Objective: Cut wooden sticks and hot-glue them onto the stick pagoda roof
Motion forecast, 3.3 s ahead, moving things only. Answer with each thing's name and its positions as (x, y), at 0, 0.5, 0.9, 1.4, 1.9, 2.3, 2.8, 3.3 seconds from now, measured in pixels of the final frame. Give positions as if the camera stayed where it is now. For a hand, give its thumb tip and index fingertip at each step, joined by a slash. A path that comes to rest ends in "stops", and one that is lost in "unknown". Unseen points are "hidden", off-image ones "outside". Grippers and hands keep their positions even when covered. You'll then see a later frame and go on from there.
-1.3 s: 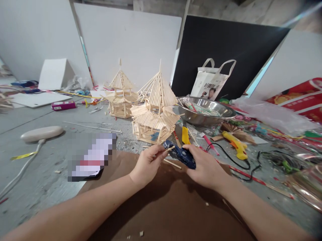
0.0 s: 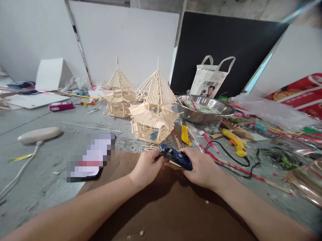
short wooden stick: (163, 155) (163, 156) (167, 156) (170, 157) (168, 159) (164, 159) (164, 158) (168, 155)
left hand: (165, 157)/(167, 164) (165, 158)/(168, 166) (170, 158)/(170, 167) (166, 158)/(169, 159) (167, 159)/(168, 170) (167, 161)/(168, 170) (168, 161)/(168, 169) (166, 159)/(170, 163)

